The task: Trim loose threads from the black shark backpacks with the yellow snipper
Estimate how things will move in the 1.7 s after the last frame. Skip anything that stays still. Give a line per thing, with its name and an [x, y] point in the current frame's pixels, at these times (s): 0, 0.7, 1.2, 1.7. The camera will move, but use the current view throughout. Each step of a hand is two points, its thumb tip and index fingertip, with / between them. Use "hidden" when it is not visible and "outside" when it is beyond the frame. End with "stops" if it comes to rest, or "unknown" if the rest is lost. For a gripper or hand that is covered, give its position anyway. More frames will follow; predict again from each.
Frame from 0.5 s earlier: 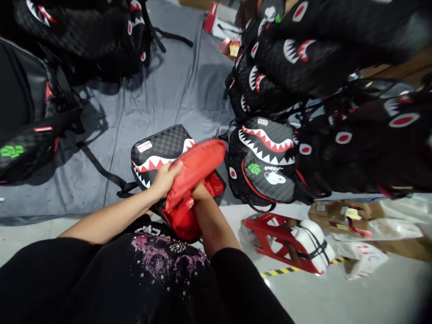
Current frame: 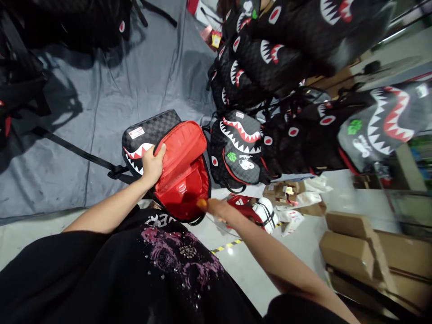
black shark backpack with red lining: [167, 167] [179, 169] [187, 167] [197, 163]
yellow thread snipper: [202, 204] [194, 187] [181, 191] [186, 185]
left hand: [165, 143]/[163, 155] [186, 146]/[178, 155] [194, 145]/[181, 153] [206, 151]/[187, 156]
right hand: [202, 205]/[207, 208] [196, 182]/[189, 194] [184, 185]/[182, 193] [186, 182]/[182, 187]

